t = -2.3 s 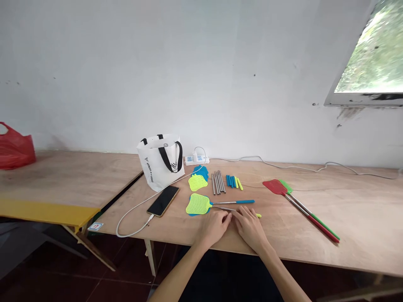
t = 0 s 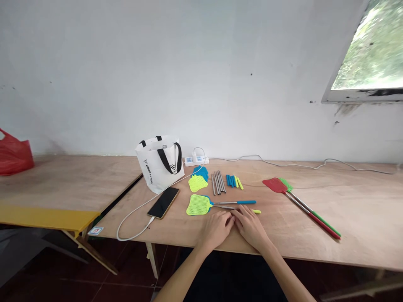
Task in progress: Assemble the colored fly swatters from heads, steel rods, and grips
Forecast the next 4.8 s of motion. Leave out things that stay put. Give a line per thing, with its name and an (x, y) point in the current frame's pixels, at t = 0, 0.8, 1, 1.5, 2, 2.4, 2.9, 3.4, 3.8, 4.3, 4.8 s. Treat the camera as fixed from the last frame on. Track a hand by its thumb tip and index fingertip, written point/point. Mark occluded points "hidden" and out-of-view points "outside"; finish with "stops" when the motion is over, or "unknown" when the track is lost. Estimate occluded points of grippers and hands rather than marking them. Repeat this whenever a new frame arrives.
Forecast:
assembled yellow fly swatter: (219, 207) (219, 207) (218, 210) (231, 200) (300, 192) (282, 204) (282, 197) (282, 201) (281, 201) (288, 200) (293, 200)
assembled blue fly swatter: (221, 203) (221, 203) (221, 205) (230, 206) (293, 208) (292, 207) (294, 197) (292, 202) (290, 200) (292, 199) (295, 200)
right hand: (237, 217)/(231, 217) (237, 214)/(233, 204) (236, 214)/(232, 210) (246, 206)/(244, 209) (307, 202)/(306, 204) (292, 210)/(292, 214) (292, 206)/(288, 205) (301, 212)/(292, 202) (290, 207)/(290, 207) (298, 207)/(300, 212) (304, 211)/(301, 212)

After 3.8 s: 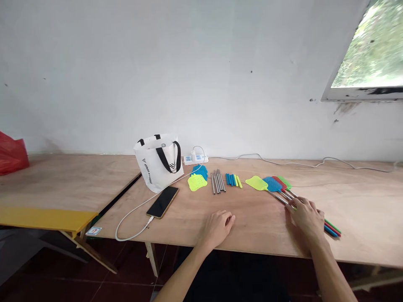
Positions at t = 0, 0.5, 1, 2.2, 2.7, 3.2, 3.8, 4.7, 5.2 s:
assembled yellow fly swatter: (281, 200) (287, 199) (293, 199) stops
yellow swatter head: (197, 182) (197, 182) (197, 182) (199, 181) (198, 185) (200, 197) (200, 210) (184, 207) (184, 207)
steel rod: hidden hidden hidden hidden hidden hidden hidden (215, 183) (216, 203)
steel rod: hidden hidden hidden hidden hidden hidden hidden (216, 183) (218, 202)
yellow grip: (236, 180) (236, 180) (236, 180) (236, 180) (236, 180) (236, 180) (237, 180) (246, 201) (246, 200)
yellow grip: (239, 181) (239, 181) (239, 181) (239, 181) (239, 181) (239, 181) (239, 180) (249, 201) (249, 202)
left hand: (233, 217)/(230, 226) (233, 217)/(231, 227) (234, 217)/(231, 227) (208, 188)/(202, 177) (207, 187)/(203, 184) (208, 201)/(208, 194) (206, 216)/(211, 208) (210, 198)/(218, 187) (223, 232)/(232, 216)
right hand: (290, 206)/(289, 205) (298, 206)/(299, 210) (303, 210)/(301, 210) (257, 211)/(255, 204) (257, 210)/(255, 204) (259, 208)/(255, 206) (240, 189)/(237, 185) (251, 214)/(243, 204) (250, 213)/(243, 206)

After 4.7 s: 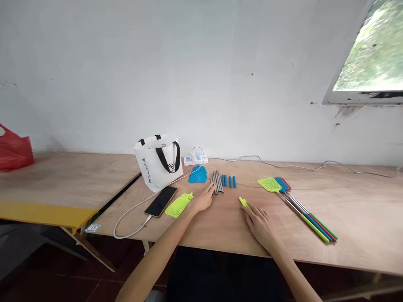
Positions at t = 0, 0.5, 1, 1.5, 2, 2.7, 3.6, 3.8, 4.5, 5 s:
steel rod: (213, 185) (214, 204) (231, 221) (222, 211) stops
steel rod: (215, 184) (216, 203) (232, 219) (222, 208) stops
left hand: (208, 199)/(216, 189) (220, 233)/(229, 217) (223, 215)/(225, 215) (211, 210)/(215, 207) (211, 210)/(217, 206) (211, 210)/(217, 206) (215, 211)/(215, 209) (215, 211)/(215, 211) (215, 210)/(218, 208) (216, 210)/(220, 208)

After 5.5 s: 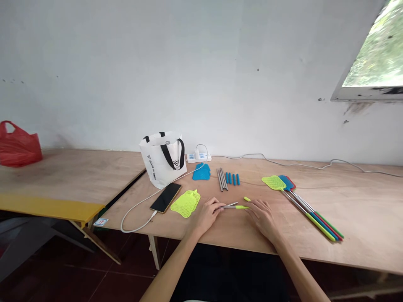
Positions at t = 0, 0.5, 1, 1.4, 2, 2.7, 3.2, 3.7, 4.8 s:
steel rod: (227, 207) (217, 203) (216, 205) (217, 205) (219, 207) (224, 204) (224, 201) (218, 201) (218, 201)
steel rod: (229, 205) (226, 206) (227, 207) (227, 207) (223, 212) (226, 208) stops
yellow grip: (242, 207) (232, 200) (230, 202) (231, 202) (232, 204) (236, 205) (239, 202) stops
yellow grip: (248, 199) (250, 202) (251, 206) (247, 206) (238, 212) (241, 210) stops
left hand: (223, 208)/(228, 206) (217, 204)/(222, 201) (222, 209)/(223, 210) (221, 208)/(222, 209) (226, 212)/(226, 213) (219, 208)/(224, 208) (220, 207)/(223, 205) (226, 212)/(223, 216) (226, 212)/(223, 216)
right hand: (248, 209)/(241, 206) (249, 206)/(244, 199) (254, 206)/(252, 207) (252, 208)/(248, 208) (241, 213)/(238, 215) (244, 211)/(239, 210) (246, 210)/(238, 203) (242, 213)/(236, 213) (241, 213)/(237, 214)

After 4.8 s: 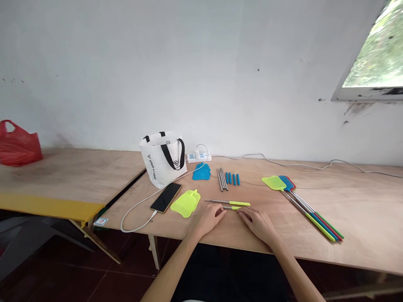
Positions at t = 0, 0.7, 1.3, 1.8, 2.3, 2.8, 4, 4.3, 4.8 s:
yellow swatter head: (186, 204) (186, 204) (186, 204) (186, 204) (188, 200) (192, 200) (203, 196) stops
yellow grip: (238, 208) (238, 208) (238, 208) (238, 208) (239, 208) (237, 213) (247, 210) (249, 211) (263, 217)
left hand: (225, 212)/(223, 216) (225, 211)/(222, 216) (225, 211)/(223, 216) (225, 211)/(223, 216) (200, 200)/(201, 195) (193, 206)/(187, 190) (206, 187)/(203, 186) (208, 188)/(204, 188) (209, 192)/(205, 191)
right hand: (241, 213)/(237, 213) (241, 212)/(236, 213) (241, 212)/(237, 213) (241, 213)/(237, 213) (244, 211)/(237, 207) (236, 214)/(231, 210) (242, 209)/(234, 202) (241, 210)/(233, 202) (241, 212)/(232, 205)

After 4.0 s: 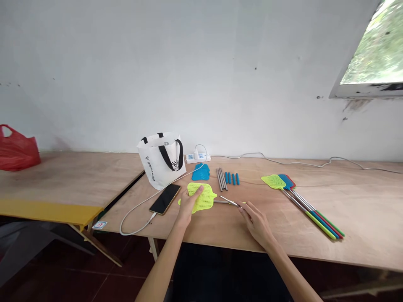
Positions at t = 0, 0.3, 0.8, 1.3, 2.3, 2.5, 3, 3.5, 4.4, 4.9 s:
yellow swatter head: (202, 197) (203, 198) (201, 198) (209, 203) (214, 207) (216, 206) (215, 211) (208, 207) (195, 215) (195, 215)
yellow swatter head: (182, 200) (182, 200) (182, 200) (182, 200) (182, 200) (182, 200) (182, 200) (182, 200) (191, 198) (192, 191)
steel rod: (229, 201) (229, 201) (228, 206) (234, 213) (241, 216) (245, 216) (244, 217) (234, 214) (221, 212) (221, 212)
yellow grip: (247, 211) (248, 211) (263, 217) (271, 223) (277, 226) (278, 224) (277, 222) (266, 221) (240, 211) (240, 211)
left hand: (205, 188)/(202, 187) (207, 188)/(204, 188) (208, 193)/(204, 191) (215, 197)/(211, 199) (217, 197)/(214, 199) (220, 203)/(217, 204) (221, 202)/(217, 201) (213, 201)/(210, 198) (198, 201)/(189, 193) (191, 187)/(187, 180)
right hand: (241, 209)/(234, 202) (241, 210)/(233, 202) (241, 212)/(231, 205) (237, 215)/(231, 209) (239, 215)/(237, 219) (245, 216)/(236, 216) (244, 216)/(238, 221) (234, 215)/(230, 212) (245, 205)/(245, 208) (249, 202)/(245, 205)

